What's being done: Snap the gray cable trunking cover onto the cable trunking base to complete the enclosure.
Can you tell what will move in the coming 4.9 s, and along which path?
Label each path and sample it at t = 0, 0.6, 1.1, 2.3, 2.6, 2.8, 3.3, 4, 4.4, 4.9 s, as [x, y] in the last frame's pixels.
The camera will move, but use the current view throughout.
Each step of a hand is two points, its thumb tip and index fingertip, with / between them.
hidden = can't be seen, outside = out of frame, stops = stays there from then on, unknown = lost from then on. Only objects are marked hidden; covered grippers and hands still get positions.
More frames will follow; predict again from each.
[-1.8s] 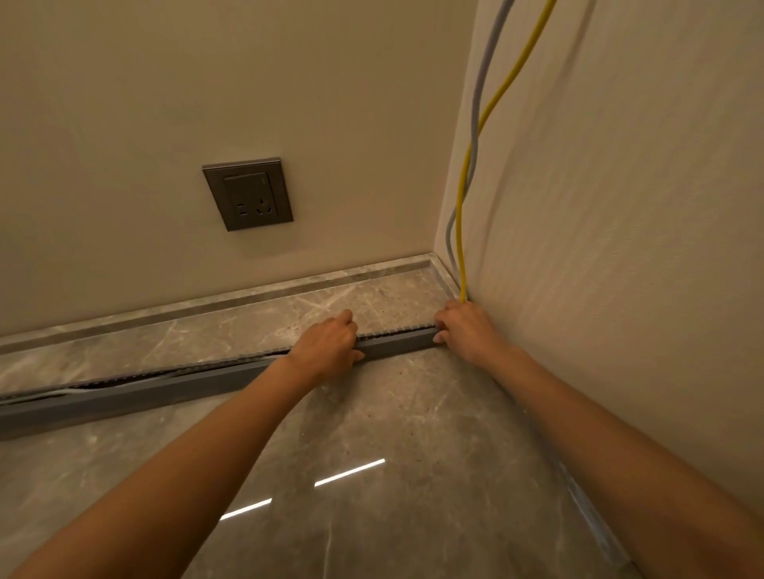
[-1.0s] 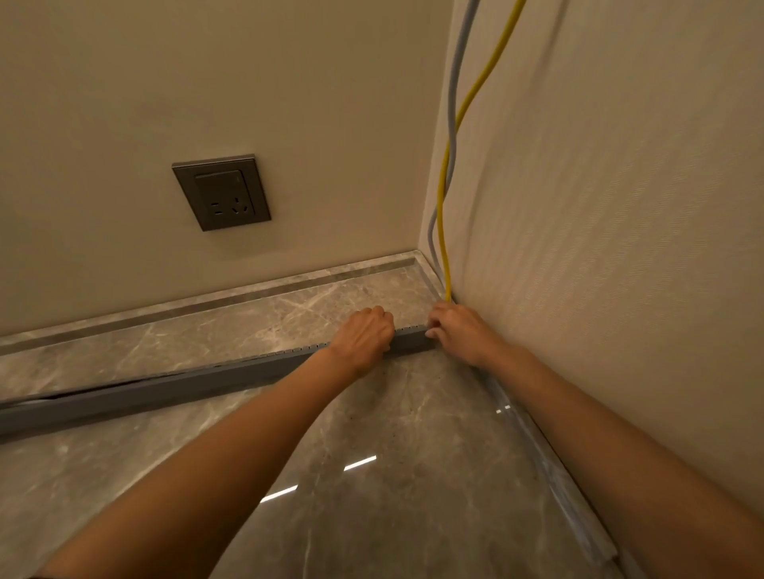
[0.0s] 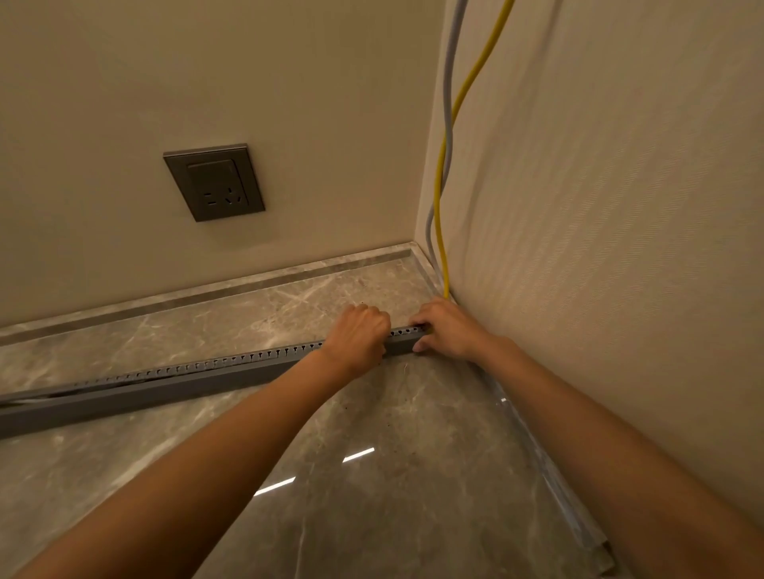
gray cable trunking cover: [179, 389] [182, 387] [158, 390] [124, 393] [127, 390] [123, 390] [133, 372] [140, 353] [139, 353] [113, 357]
gray slotted cable trunking base: [179, 369] [182, 369] [158, 371] [123, 376] [126, 372] [122, 373] [135, 386] [141, 365] [141, 364] [115, 368]
left hand: [383, 333]/[380, 319] [384, 340]/[379, 331] [345, 348]/[335, 341] [290, 352]/[294, 343] [290, 348]/[294, 338] [289, 346]/[294, 339] [300, 322]/[292, 330] [315, 332]/[318, 315] [316, 329]/[315, 316] [258, 341]/[255, 327]
right hand: [410, 344]/[407, 327] [409, 343]/[407, 327] [380, 338]/[385, 330] [335, 345]/[339, 341] [301, 346]/[306, 344] [299, 345]/[303, 336] [367, 334]/[360, 318] [355, 341]/[353, 315] [348, 328]/[349, 315] [291, 340]/[294, 323]

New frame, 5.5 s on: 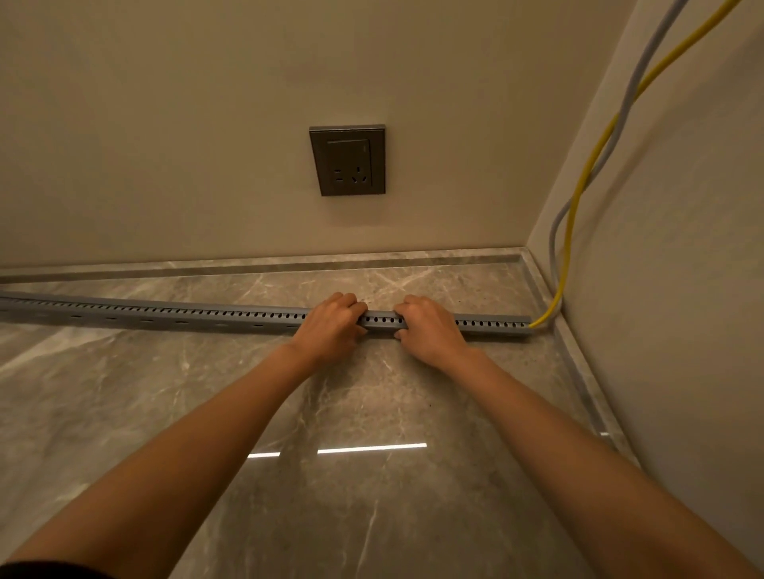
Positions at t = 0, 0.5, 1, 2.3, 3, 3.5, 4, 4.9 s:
gray cable trunking cover: [233, 308] [197, 309] [198, 312] [189, 334] stops
gray slotted cable trunking base: [233, 319] [197, 320] stops
left hand: [362, 322]/[362, 306] [282, 329]/[281, 312] [289, 320]/[289, 310] [278, 344]/[278, 316] [278, 329]/[281, 318] [256, 338]/[258, 319] [246, 333]/[243, 324] [188, 330]/[192, 317]
right hand: [395, 326]/[397, 314] [335, 326]/[337, 312] [326, 328]/[327, 315] [311, 346]/[319, 323] [313, 339]/[323, 326] [299, 339]/[312, 322] [270, 336]/[287, 331] [206, 335]/[219, 321]

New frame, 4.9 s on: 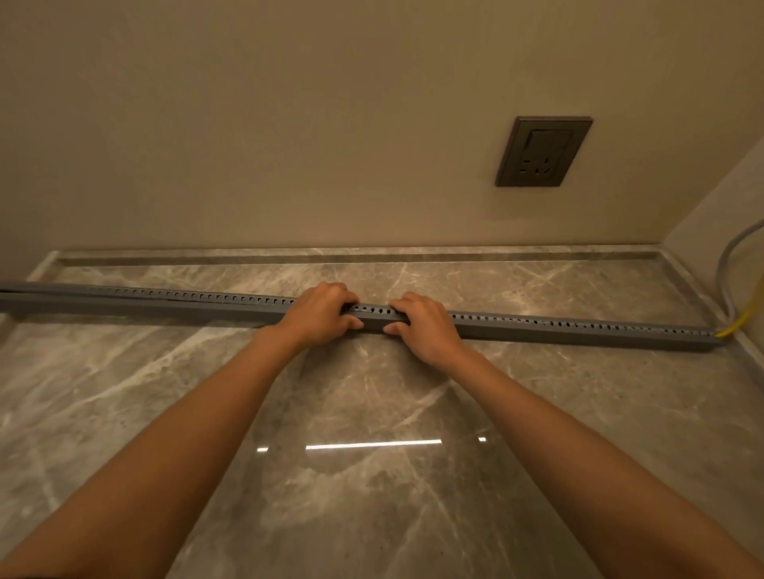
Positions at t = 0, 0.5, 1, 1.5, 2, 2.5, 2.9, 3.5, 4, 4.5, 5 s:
gray cable trunking cover: [364, 322] [374, 322] [366, 324] [343, 319] [328, 320] stops
gray slotted cable trunking base: [364, 309] [373, 308] [365, 312] [344, 307] [329, 308] stops
left hand: [362, 317]/[357, 304] [361, 313]/[356, 304] [315, 313]/[312, 298] [308, 304]/[302, 297] [307, 323]/[302, 306] [320, 321]/[313, 304] [396, 326]/[393, 307] [404, 325]/[402, 305] [317, 322]/[313, 300] [224, 320]/[226, 309] [228, 314]/[227, 307]
right hand: [384, 322]/[388, 309] [383, 320]/[389, 310] [363, 319]/[373, 308] [323, 311]/[332, 298] [324, 326]/[335, 307] [362, 329]/[371, 308] [412, 334]/[420, 312] [450, 333]/[458, 321] [368, 325]/[377, 311] [257, 317]/[274, 307] [255, 316]/[272, 308]

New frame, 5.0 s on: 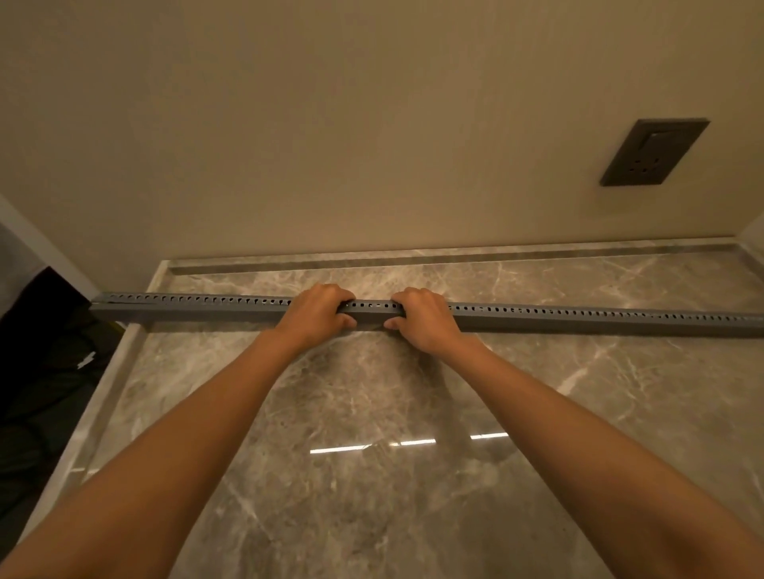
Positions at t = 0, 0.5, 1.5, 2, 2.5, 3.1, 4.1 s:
gray cable trunking cover: [460, 321] [444, 321] [396, 323] [379, 323] [358, 321] [348, 320] [343, 306]
gray slotted cable trunking base: [460, 308] [442, 309] [397, 308] [380, 310] [358, 308] [348, 306] [343, 319]
left hand: [355, 316]/[350, 310] [294, 313]/[294, 305] [239, 311]/[239, 296] [236, 309]/[234, 298] [166, 311]/[171, 297] [158, 318]/[160, 300] [133, 308]/[143, 285]
right hand: [383, 317]/[394, 309] [324, 314]/[334, 309] [276, 314]/[289, 304] [259, 316]/[273, 310] [185, 314]/[204, 305] [186, 314]/[204, 301] [223, 303]/[209, 288]

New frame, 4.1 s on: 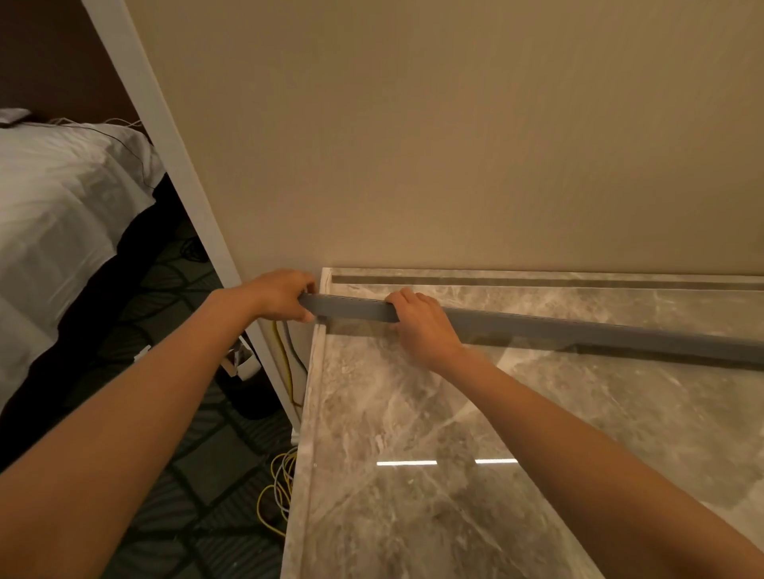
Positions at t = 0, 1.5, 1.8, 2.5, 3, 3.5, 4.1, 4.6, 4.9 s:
gray cable trunking cover: [543, 330] [527, 314] [529, 313] [580, 323] [609, 329] [615, 331] [636, 333] [626, 301] [628, 290]
gray slotted cable trunking base: [543, 343] [527, 324] [529, 324] [580, 333] [608, 340] [613, 341] [635, 346] [624, 311] [627, 302]
left hand: [313, 316]/[313, 293] [317, 299]/[317, 295] [324, 297]/[318, 290] [400, 305]/[400, 299] [522, 329]/[509, 312] [570, 338]/[550, 321] [626, 339]/[626, 319] [604, 302]/[599, 291] [575, 336]/[594, 315]
right hand: [405, 317]/[386, 300] [371, 302]/[374, 293] [368, 307]/[371, 291] [427, 315]/[429, 305] [537, 336]/[531, 320] [621, 346]/[616, 327] [714, 350]/[698, 330] [696, 308]/[681, 303] [690, 298]/[679, 292]

